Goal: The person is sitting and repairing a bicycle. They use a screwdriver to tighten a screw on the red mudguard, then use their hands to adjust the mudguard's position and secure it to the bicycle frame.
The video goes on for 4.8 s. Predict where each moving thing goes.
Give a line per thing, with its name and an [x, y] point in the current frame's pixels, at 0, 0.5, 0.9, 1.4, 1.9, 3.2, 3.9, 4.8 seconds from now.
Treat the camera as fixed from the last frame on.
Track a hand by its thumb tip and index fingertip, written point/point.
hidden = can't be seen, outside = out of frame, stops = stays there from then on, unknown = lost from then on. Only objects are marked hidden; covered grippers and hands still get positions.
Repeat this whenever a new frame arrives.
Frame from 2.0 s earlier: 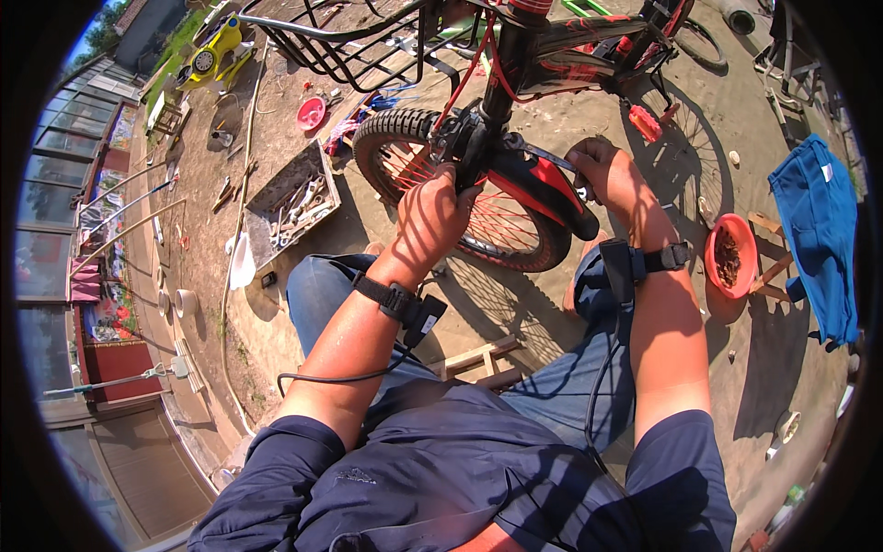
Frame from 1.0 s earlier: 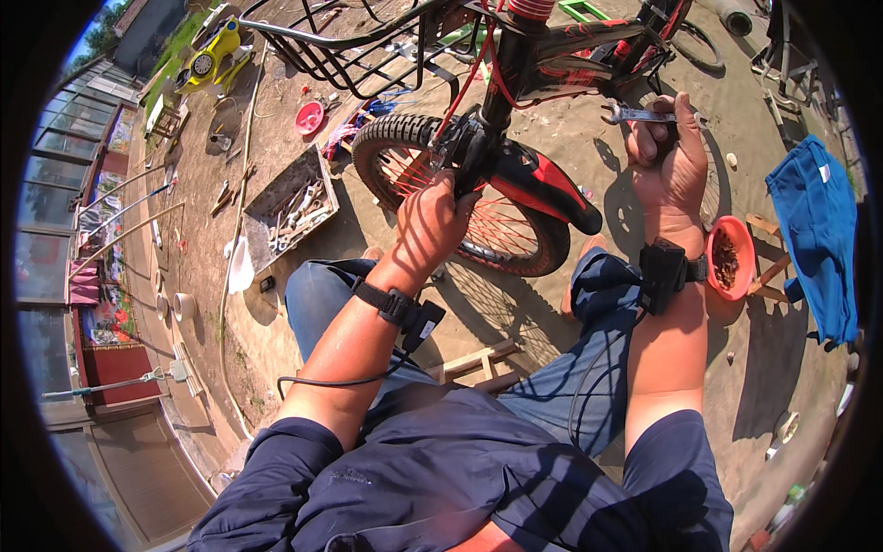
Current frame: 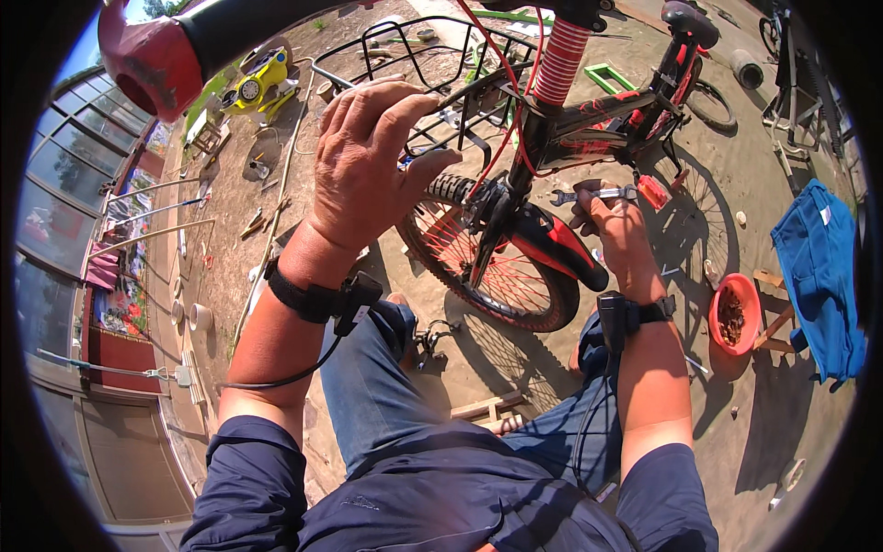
silver open-end wrench: [593, 195] [580, 200] [577, 201] [579, 199] [551, 211] hidden [585, 193] [589, 211]
left hand: [446, 151]/[428, 105] [450, 115]/[427, 109] [444, 115]/[426, 103] [418, 131]/[396, 110] [486, 253]/[468, 227] [333, 305]/[325, 294] stops
right hand: [586, 194]/[577, 194] [567, 207]/[563, 208] [562, 206]/[559, 210] [565, 203]/[562, 205] [552, 217]/[551, 206] [547, 205]/[552, 200] [580, 181]/[573, 192] [585, 199]/[578, 203]

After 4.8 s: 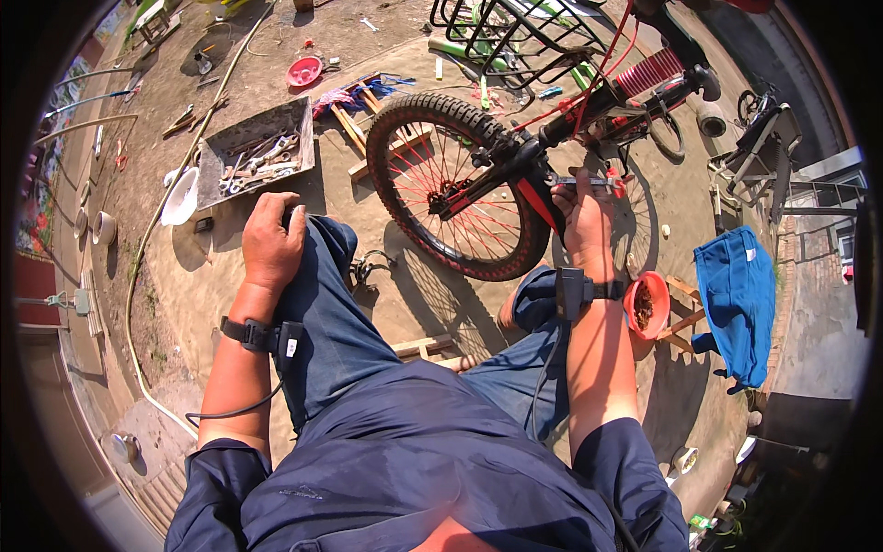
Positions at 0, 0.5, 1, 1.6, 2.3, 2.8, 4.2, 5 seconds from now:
silver open-end wrench: [579, 181] [582, 182] [575, 189] [548, 203] [563, 180] [577, 155] [583, 191] [558, 197]
right hand: [582, 170]/[570, 171] [588, 170]/[570, 171] [564, 181]/[563, 172] [541, 190]/[547, 174] [545, 173]/[552, 162] [568, 152]/[556, 158] [564, 182]/[566, 178] [550, 185]/[551, 169]

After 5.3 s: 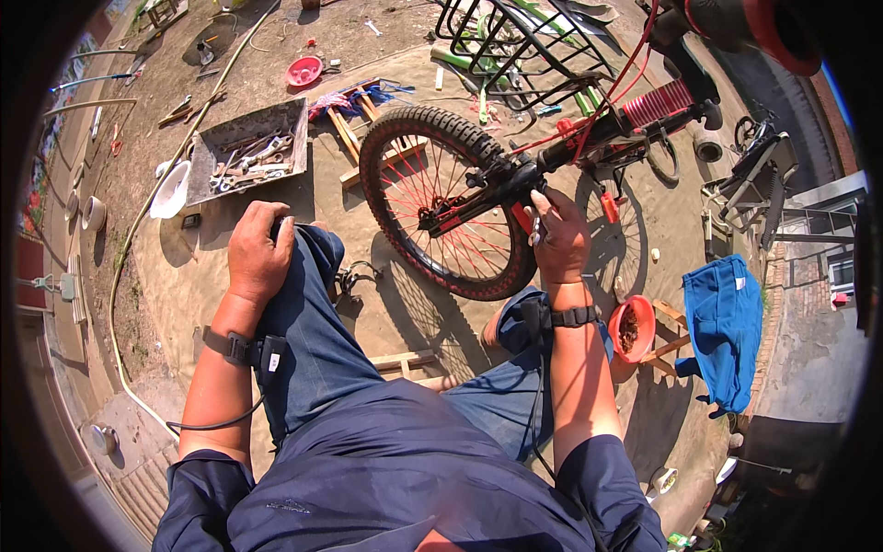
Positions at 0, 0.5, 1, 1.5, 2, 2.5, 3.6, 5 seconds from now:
silver open-end wrench: [535, 225] [579, 186] [587, 185] [552, 219] [543, 222] [569, 196] [567, 218] [575, 213]
right hand: [537, 214]/[536, 193] [565, 182]/[559, 182] [582, 181]/[572, 184] [541, 205]/[548, 192] [533, 206]/[542, 191] [553, 188]/[552, 188] [547, 205]/[553, 196] [555, 201]/[561, 195]

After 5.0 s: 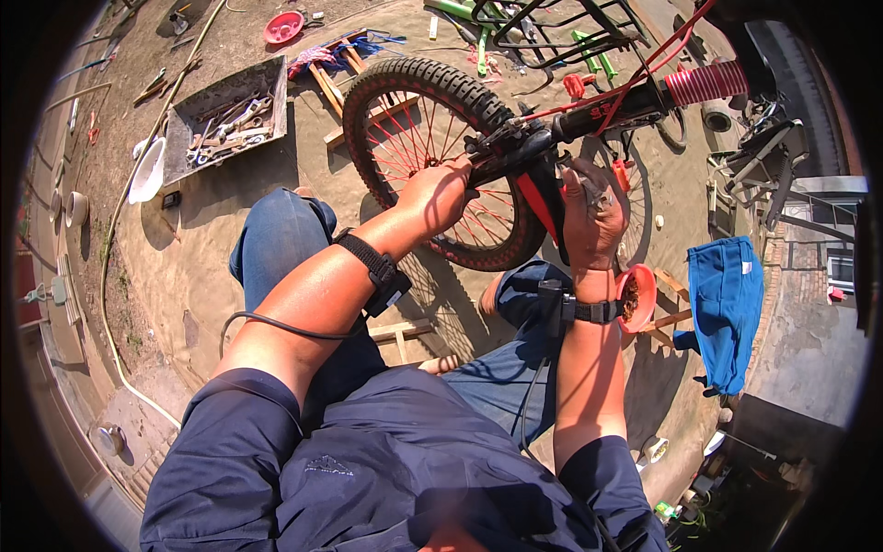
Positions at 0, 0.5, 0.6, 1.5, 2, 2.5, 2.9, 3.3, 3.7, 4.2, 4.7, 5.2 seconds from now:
silver open-end wrench: [590, 188] [560, 198] [566, 195] [604, 171] [564, 198] [576, 151] [615, 171] [581, 186] [600, 151] [611, 160] [574, 192] [597, 149]
right hand: [569, 173]/[575, 165] [550, 175]/[560, 161] [550, 173]/[561, 161] [588, 165]/[586, 163] [554, 175]/[565, 164] [586, 143]/[575, 141] [599, 164]/[595, 163] [556, 171]/[566, 161] [585, 146]/[578, 149] [606, 158]/[600, 151] [552, 174]/[565, 166] [587, 142]/[576, 141]

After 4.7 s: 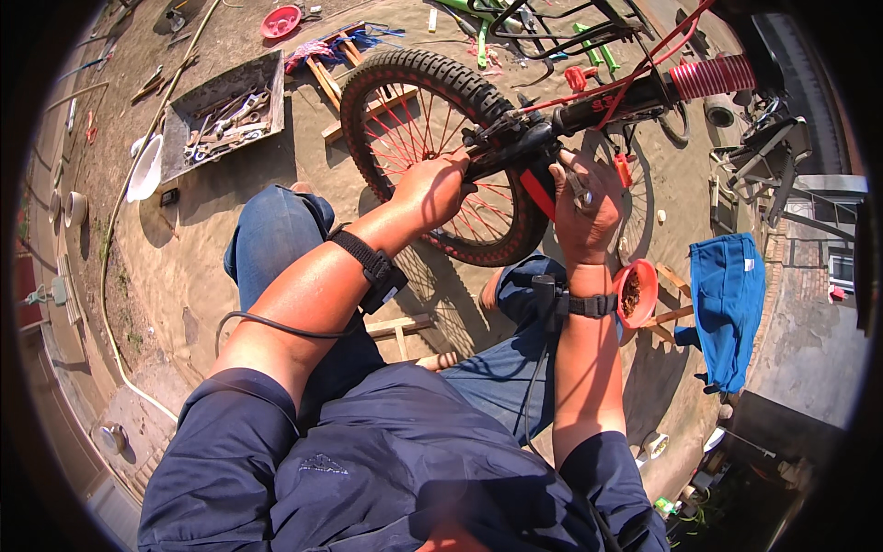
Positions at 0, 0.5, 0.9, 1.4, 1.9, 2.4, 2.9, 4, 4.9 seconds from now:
silver open-end wrench: [577, 188] [600, 144] [605, 151] [580, 181] [603, 148] [612, 162] [575, 187] [601, 167] [577, 146]
right hand: [554, 169]/[567, 161] [590, 137]/[579, 135] [608, 148]/[596, 139] [559, 165]/[570, 156] [594, 141]/[582, 139] [593, 159]/[592, 157] [557, 168]/[567, 159] [581, 164]/[584, 158] [589, 133]/[575, 135]

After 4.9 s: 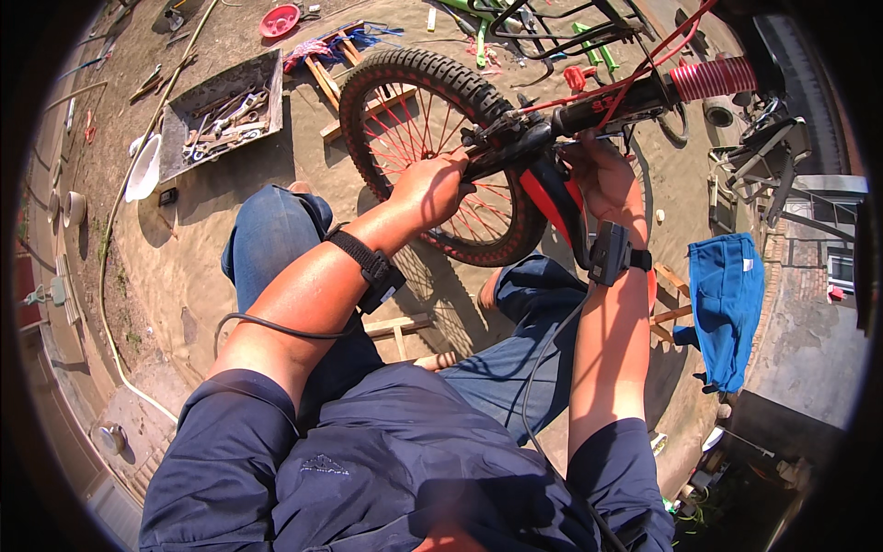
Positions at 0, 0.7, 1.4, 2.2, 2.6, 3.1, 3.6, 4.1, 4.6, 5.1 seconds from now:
silver open-end wrench: [577, 146] [603, 172] [575, 182] [617, 156] [593, 170] [607, 167] hidden hidden hidden [577, 182]
black and red bicycle with basket: [570, 119] [571, 120] [571, 118] [570, 118] [571, 120] [565, 116] [541, 113] [540, 108] [532, 103] [538, 106]
red and black mudguard: [553, 195] [553, 195] [553, 195] [553, 195] [553, 195] [553, 195] [585, 192] [605, 193] [600, 188] [615, 215]
right hand: [589, 133]/[575, 135] [578, 165]/[585, 158] [550, 165]/[566, 157] [607, 152]/[605, 147] [574, 166]/[577, 159] [589, 170]/[595, 162] [519, 183]/[558, 168] [524, 172]/[562, 169] [515, 176]/[550, 169] [558, 196]/[561, 189]

